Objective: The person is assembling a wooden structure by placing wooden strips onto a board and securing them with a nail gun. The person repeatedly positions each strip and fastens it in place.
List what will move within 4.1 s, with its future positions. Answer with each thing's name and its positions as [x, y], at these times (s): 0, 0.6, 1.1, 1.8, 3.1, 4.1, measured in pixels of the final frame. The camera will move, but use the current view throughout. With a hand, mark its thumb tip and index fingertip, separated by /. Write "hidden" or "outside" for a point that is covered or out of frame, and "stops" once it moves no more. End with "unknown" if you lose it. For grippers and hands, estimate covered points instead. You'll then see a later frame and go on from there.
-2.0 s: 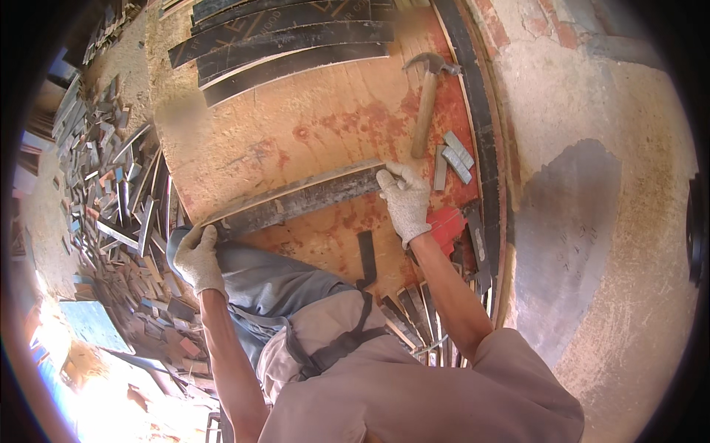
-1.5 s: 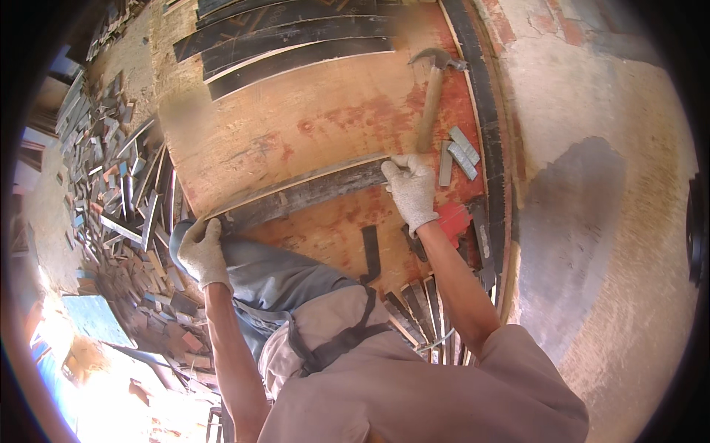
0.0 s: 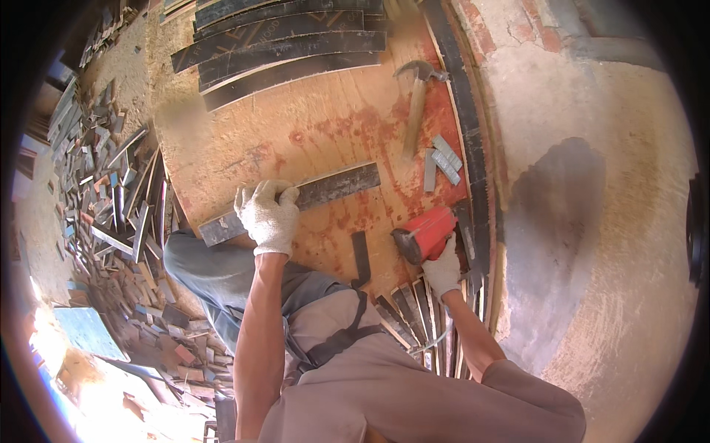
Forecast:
red pneumatic nail gun: [427, 236] [441, 205] [438, 201] [394, 207] [393, 221] [370, 223]
worn gray-black plywood strip pair: [300, 198] [303, 198] [302, 197] [299, 198] [336, 181] [333, 173]
left hand: [290, 190]/[288, 191] [290, 188]/[289, 189] [290, 188]/[290, 191] [293, 188]/[293, 189] [266, 203]/[276, 202] [267, 202]/[278, 198]
right hand: [426, 258]/[457, 234] [427, 233]/[437, 251] [421, 228]/[424, 243] [384, 242]/[385, 253] [382, 254]/[389, 269] [359, 261]/[357, 247]

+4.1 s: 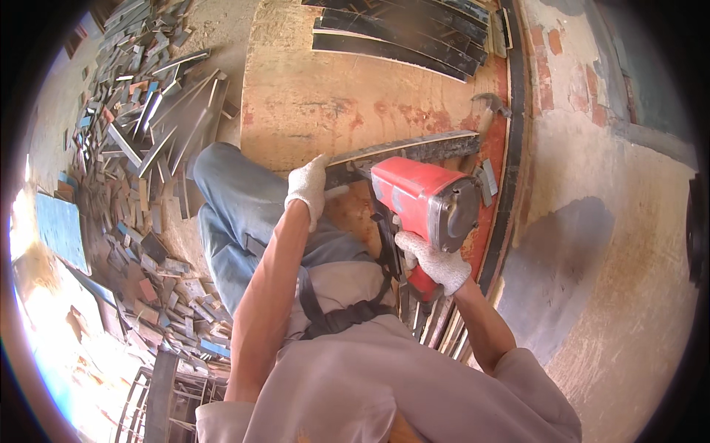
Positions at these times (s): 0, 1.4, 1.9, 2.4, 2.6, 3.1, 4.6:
red pneumatic nail gun: [419, 205] [451, 186] [408, 227] [384, 230] stops
worn gray-black plywood strip pair: [397, 153] [364, 151] [327, 132] [217, 114] [157, 100] [181, 104] [181, 104]
black plywood strip pair: [388, 9] [388, 9] [388, 9] [388, 9] [388, 9] [378, 35] [356, 147]
left hand: [324, 154]/[332, 157] [301, 142]/[308, 143] [244, 140]/[257, 140] [146, 173]/[157, 162] [142, 179]/[152, 169] [165, 190]/[169, 182] [253, 124]/[250, 121]
right hand: [397, 236]/[397, 224] [424, 211]/[422, 215] [399, 252]/[423, 221] [392, 246]/[405, 218] [433, 140]/[450, 115] [429, 66]/[437, 60] [447, 158]/[440, 154]

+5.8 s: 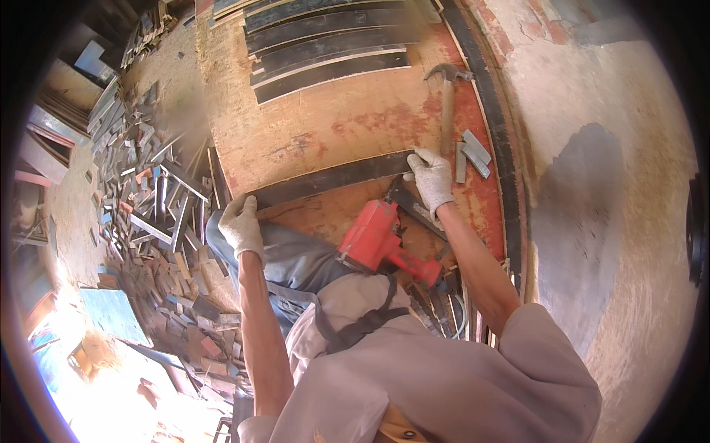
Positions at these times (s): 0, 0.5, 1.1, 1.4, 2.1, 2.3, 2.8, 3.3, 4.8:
red pneumatic nail gun: [378, 238] [378, 238] [378, 238] [378, 238] [378, 238] [378, 238] [378, 238] [378, 238] [468, 172]
black plywood strip pair: [331, 177] [334, 181] [335, 184] [335, 185] [333, 183] [333, 181] [341, 179] [346, 175] [354, 173]
left hand: [251, 198]/[245, 194] [256, 201]/[247, 194] [251, 204]/[246, 198] [248, 204]/[243, 199] [250, 204]/[243, 200] [252, 203]/[245, 199] [338, 191]/[319, 162] [348, 190]/[331, 166] [341, 165]/[334, 170]
right hand: [410, 156]/[410, 147] [412, 159]/[414, 153] [412, 165]/[415, 157] [411, 165]/[414, 154] [412, 158]/[414, 155] [411, 156]/[414, 154] [412, 156]/[416, 156] [410, 157]/[414, 159] [458, 196]/[455, 205]

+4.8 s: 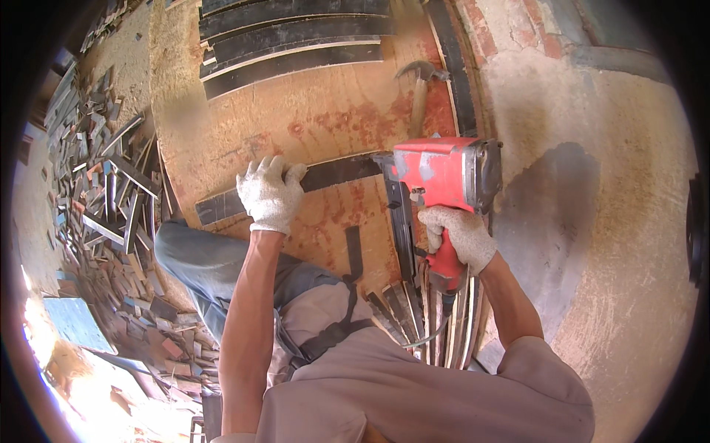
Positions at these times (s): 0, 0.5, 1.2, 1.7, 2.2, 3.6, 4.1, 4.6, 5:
red pneumatic nail gun: [438, 186] [415, 187] [391, 191] [398, 194] [388, 216] [340, 226] [350, 252] [330, 259] [330, 259]
black plywood strip pair: [311, 178] [308, 176] [312, 175] [292, 171] [340, 164] [346, 151] [314, 159] [124, 184] [125, 182]
black plywood strip pair: [294, 32] [294, 32] [294, 32] [294, 32] [294, 32] [294, 32] [294, 32] [294, 32] [290, 14]
left hand: [296, 168]/[289, 174] [297, 167]/[288, 172] [300, 163]/[288, 171] [208, 180]/[210, 197] [259, 195]/[267, 193] [263, 194]/[271, 193] [223, 198]/[234, 193] [131, 276]/[131, 264] [221, 235]/[204, 227]
right hand: [425, 212]/[422, 220] [404, 219]/[398, 222] [380, 223]/[372, 219] [390, 220]/[379, 209] [379, 244]/[384, 258] [344, 260]/[343, 248] [358, 274]/[369, 232] [346, 193]/[353, 178] [340, 38]/outside

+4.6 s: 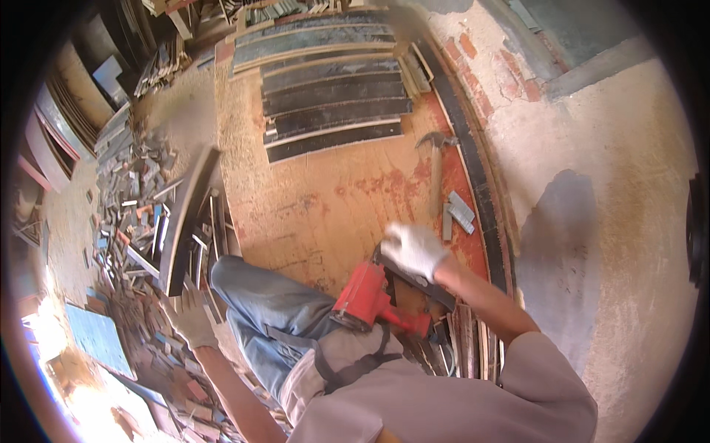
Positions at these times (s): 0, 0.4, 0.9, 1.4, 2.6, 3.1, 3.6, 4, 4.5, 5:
black plywood strip pair: [336, 114] [341, 97] [335, 140] [326, 229] [361, 241] [356, 243] [351, 245] [345, 239] stops
single black plywood strip: [334, 140] [334, 140] [339, 161] stops
single gray-black plywood strip: [332, 128] [332, 128] [339, 149] [342, 144] stops
left hand: [184, 293]/[185, 283] [280, 270]/[266, 261] [284, 268]/[269, 260] [274, 237]/[254, 230] [275, 237]/[265, 224] [273, 241]/[271, 229] [278, 243]/[270, 239] [272, 244]/[263, 241] [267, 249]/[260, 246] [266, 250]/[258, 247]
right hand: [388, 244]/[394, 232] [380, 119]/[378, 78] [383, 149]/[379, 131] [370, 225]/[368, 208] [448, 222]/[444, 217] [431, 233]/[428, 228] [419, 232]/[418, 228] [412, 223]/[413, 217] [412, 229]/[412, 222] [411, 230]/[413, 224]

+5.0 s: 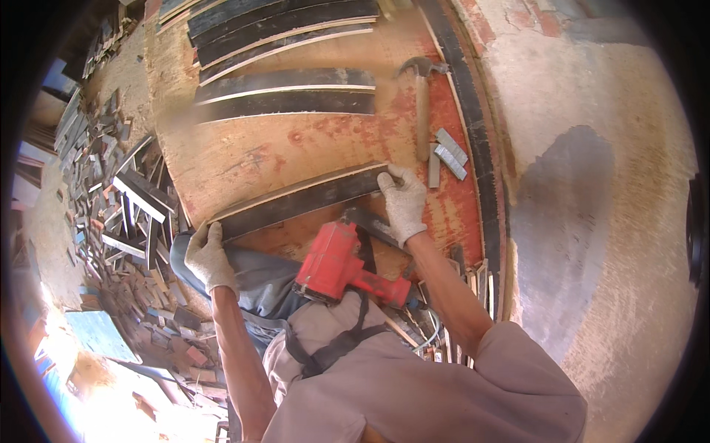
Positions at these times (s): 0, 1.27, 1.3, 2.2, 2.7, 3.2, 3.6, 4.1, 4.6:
red pneumatic nail gun: [338, 264] [338, 264] [338, 264] [448, 197] [442, 198] [419, 199] [417, 202] [424, 207] [389, 225]
black plywood strip pair: [300, 199] [312, 192] [312, 193] [313, 192] [312, 193] [310, 193] [310, 192] [309, 189] [343, 185]
left hand: [216, 223]/[209, 220] [296, 190]/[292, 186] [295, 191]/[291, 186] [299, 189]/[294, 190] [299, 189]/[292, 190] [300, 188]/[294, 190] [295, 185]/[286, 186] [233, 202]/[246, 204] [275, 207]/[285, 208]
right hand: [383, 174]/[385, 165] [381, 170]/[392, 161] [381, 179]/[395, 165] [433, 226]/[438, 239] [427, 228]/[422, 224] [407, 233]/[398, 219] [407, 234]/[397, 221] [412, 235]/[403, 223] [384, 255]/[388, 267]

